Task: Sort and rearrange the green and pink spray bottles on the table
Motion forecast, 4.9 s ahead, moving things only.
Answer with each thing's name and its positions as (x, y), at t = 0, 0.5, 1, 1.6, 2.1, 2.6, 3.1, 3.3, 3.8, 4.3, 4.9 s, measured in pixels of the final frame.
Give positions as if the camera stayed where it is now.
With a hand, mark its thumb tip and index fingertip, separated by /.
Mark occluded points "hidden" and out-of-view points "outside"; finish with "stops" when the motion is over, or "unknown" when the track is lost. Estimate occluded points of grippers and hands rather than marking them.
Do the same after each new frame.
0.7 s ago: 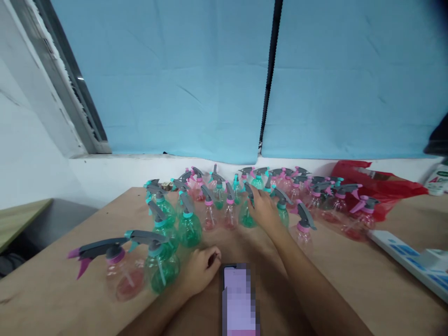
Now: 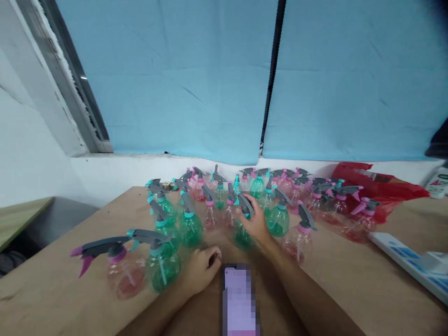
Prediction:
green spray bottle: (244, 227) (243, 233) (240, 236) (239, 238) (239, 238) (238, 236) (252, 222) (251, 216) (257, 212) stops
pink spray bottle: (230, 210) (230, 210) (230, 210) (230, 210) (230, 210) (230, 210) (230, 210) (230, 210) (230, 210) (230, 213) (235, 232)
right hand: (239, 211)/(241, 198) (237, 222)/(230, 218) (235, 225)/(229, 224) (234, 225)/(228, 223) (233, 225)/(226, 221) (232, 223)/(229, 224) (253, 204)/(256, 199) (248, 205)/(257, 194) (234, 212)/(230, 202) (231, 211)/(225, 207) (234, 215)/(230, 210)

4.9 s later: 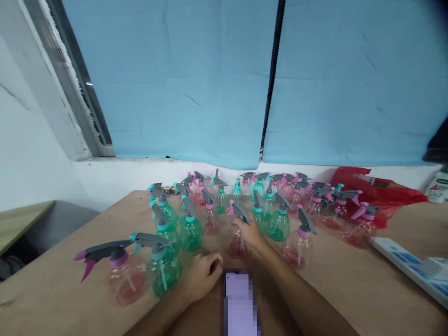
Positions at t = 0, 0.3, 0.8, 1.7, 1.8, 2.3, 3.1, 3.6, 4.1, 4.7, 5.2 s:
pink spray bottle: (238, 236) (241, 237) (246, 238) (243, 239) (243, 239) (239, 233) (231, 219) (230, 217) (227, 208) stops
pink spray bottle: (211, 216) (211, 216) (211, 216) (211, 216) (211, 216) (211, 216) (211, 216) (211, 216) (211, 216) (209, 218) (220, 233)
right hand: (235, 219)/(231, 215) (235, 224)/(233, 223) (236, 224)/(233, 222) (235, 226)/(230, 221) (235, 226)/(231, 223) (237, 221)/(237, 209) (231, 224)/(237, 206) (237, 224)/(236, 206) (233, 224)/(226, 210) (203, 206)/(203, 198) (213, 219)/(206, 213)

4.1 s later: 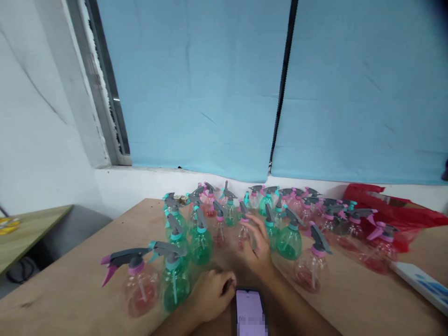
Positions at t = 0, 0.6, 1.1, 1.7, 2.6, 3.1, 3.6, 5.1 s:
pink spray bottle: (220, 228) (221, 229) (232, 245) (245, 250) (245, 250) (246, 249) (247, 250) (227, 231)
left hand: (233, 285)/(235, 293) (232, 284)/(234, 291) (233, 285)/(234, 293) (233, 283)/(235, 292) (233, 283)/(234, 292) (233, 282)/(235, 292) (233, 283)/(235, 291) (225, 278)/(229, 283)
right hand: (247, 237)/(240, 223) (216, 216)/(215, 209) (226, 231)/(219, 225) (241, 238)/(235, 234) (242, 237)/(235, 234) (241, 237)/(233, 231) (242, 237)/(233, 231) (228, 235)/(230, 219)

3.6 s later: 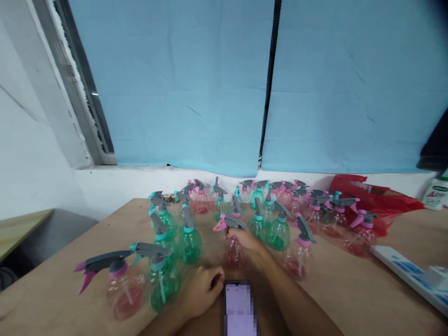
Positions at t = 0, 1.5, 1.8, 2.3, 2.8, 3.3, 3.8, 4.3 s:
pink spray bottle: (234, 245) (215, 228) (215, 224) stops
green spray bottle: (189, 239) (189, 239) (189, 239) (187, 239) (190, 243) (206, 242) (236, 248) (237, 248)
left hand: (221, 278)/(223, 286) (214, 274)/(218, 278) (214, 275)/(218, 280) (215, 274)/(220, 273) (215, 275)/(219, 278) (216, 278)/(218, 283) stops
right hand: (229, 233)/(220, 228) (216, 231)/(218, 216) (219, 232)/(217, 231) (177, 236)/(187, 208) (181, 227)/(183, 226) (199, 227)/(198, 229) (229, 237)/(219, 233) (233, 235)/(224, 230)

